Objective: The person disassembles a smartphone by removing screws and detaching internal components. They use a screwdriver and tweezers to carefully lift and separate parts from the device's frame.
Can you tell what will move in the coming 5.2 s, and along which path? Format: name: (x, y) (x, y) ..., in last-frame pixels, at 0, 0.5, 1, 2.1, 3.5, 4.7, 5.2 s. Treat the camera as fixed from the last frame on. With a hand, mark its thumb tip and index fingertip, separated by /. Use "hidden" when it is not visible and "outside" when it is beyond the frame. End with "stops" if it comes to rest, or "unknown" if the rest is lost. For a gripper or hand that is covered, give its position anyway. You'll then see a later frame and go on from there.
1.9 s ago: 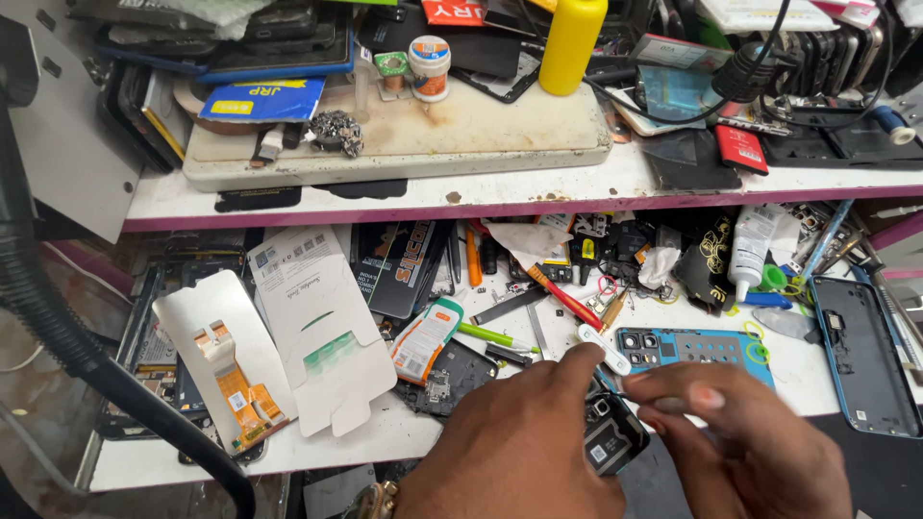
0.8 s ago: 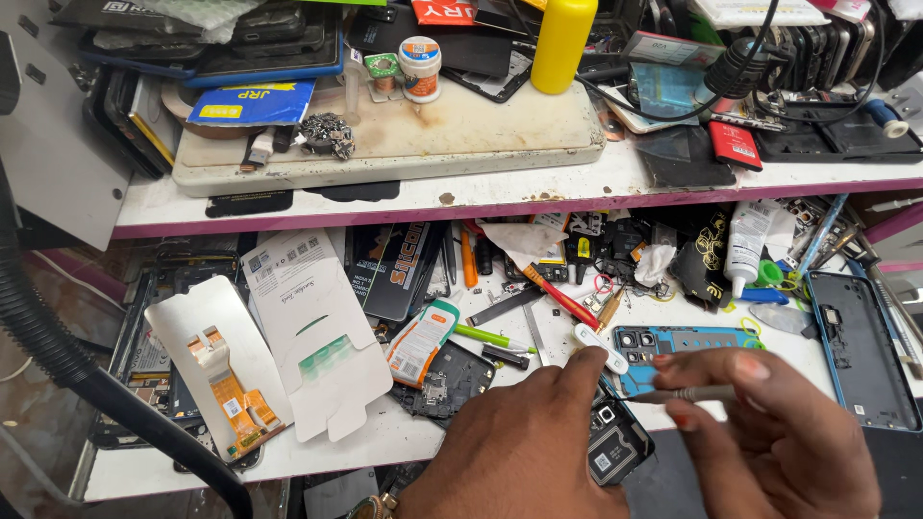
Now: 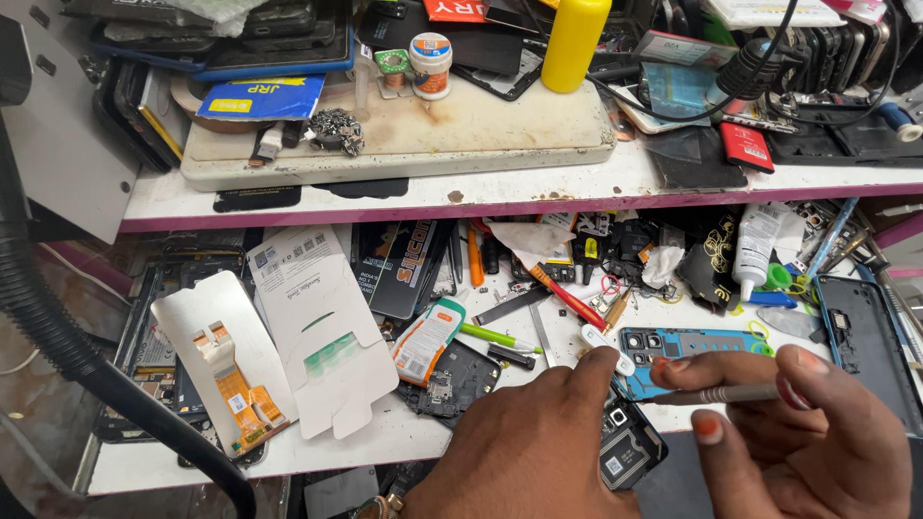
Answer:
opened blue smartphone: (620, 447) (620, 446) (619, 443) (599, 414) (595, 412) (610, 418) (639, 461)
silver precision screwdriver: (725, 394) (793, 356) (691, 268) (638, 263) stops
left hand: (616, 501)/(594, 353) (615, 496)/(591, 351) (611, 492)/(590, 348) (613, 456)/(562, 323) (609, 443)/(565, 311) (655, 480)/(576, 317) (609, 370)/(648, 378)
right hand: (692, 414)/(793, 355) (754, 369)/(804, 329) (696, 331)/(711, 278) (647, 425)/(629, 374) (652, 416)/(629, 373) (683, 379)/(648, 370) (717, 354)/(661, 359)

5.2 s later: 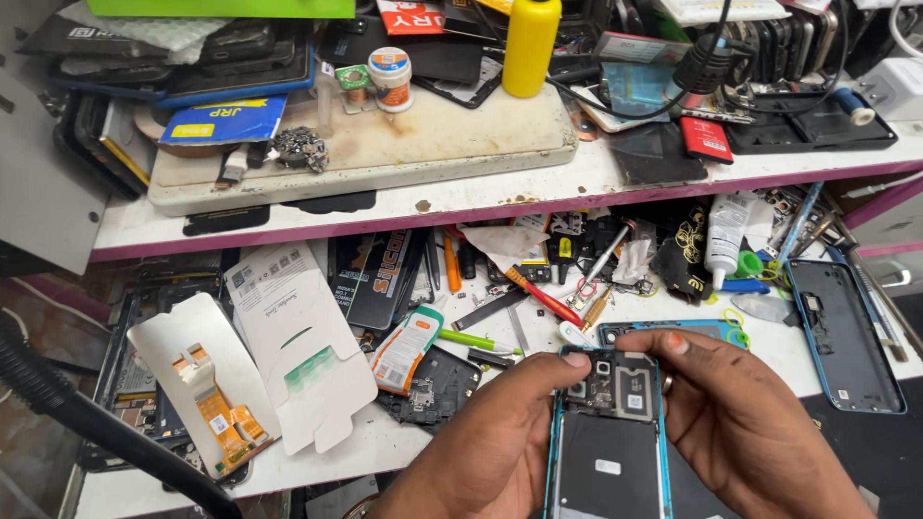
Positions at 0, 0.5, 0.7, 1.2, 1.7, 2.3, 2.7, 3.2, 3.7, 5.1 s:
opened blue smartphone: (607, 450) (601, 448) (603, 451) (606, 457) (609, 458) (618, 461) (619, 461) (619, 460) (628, 471) (642, 482)
left hand: (570, 363)/(611, 368) (546, 340)/(638, 378) (557, 345)/(643, 377) (568, 348)/(629, 364) (569, 344)/(634, 372) (573, 349)/(642, 380) (602, 403)/(639, 354) (577, 361)/(650, 376) (592, 376)/(663, 398) (607, 377)/(661, 393)
right hand: (677, 340)/(627, 349) (660, 361)/(635, 350) (643, 387)/(639, 352) (607, 421)/(636, 355) (625, 407)/(644, 358) (658, 388)/(659, 353) (652, 394)/(653, 354) (658, 396)/(659, 349) (662, 395)/(656, 372) (663, 396)/(651, 396)

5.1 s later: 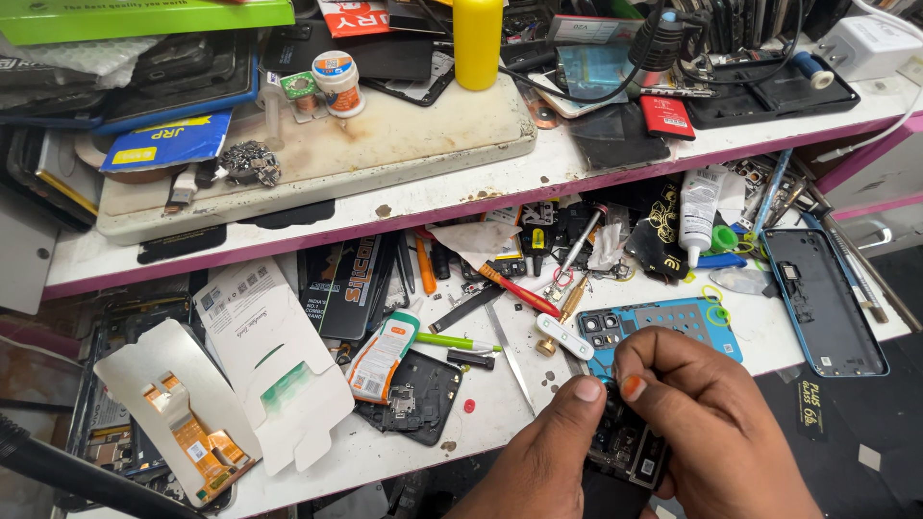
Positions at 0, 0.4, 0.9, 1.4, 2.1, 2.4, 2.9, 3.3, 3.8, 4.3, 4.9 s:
opened blue smartphone: (620, 476) (632, 470) (595, 464) (596, 464) (525, 424) (534, 423) (554, 437) (561, 440) (567, 445) stops
left hand: (577, 373)/(636, 383) (580, 382)/(644, 383) (533, 351)/(631, 382) (529, 344)/(627, 377) (421, 324)/(522, 317) (430, 325)/(524, 318) (476, 336)/(557, 328) (487, 339)/(573, 335) (477, 338)/(538, 320) (469, 340)/(524, 318) (471, 335)/(531, 323)
right hand: (636, 386)/(626, 387) (674, 332)/(649, 323) (689, 378)/(668, 350) (696, 386)/(668, 347) (628, 458)/(618, 365) (654, 454)/(613, 364) (629, 414)/(625, 380) (635, 384)/(634, 371) (600, 423)/(599, 365) (595, 402)/(593, 351) (600, 405)/(598, 359)

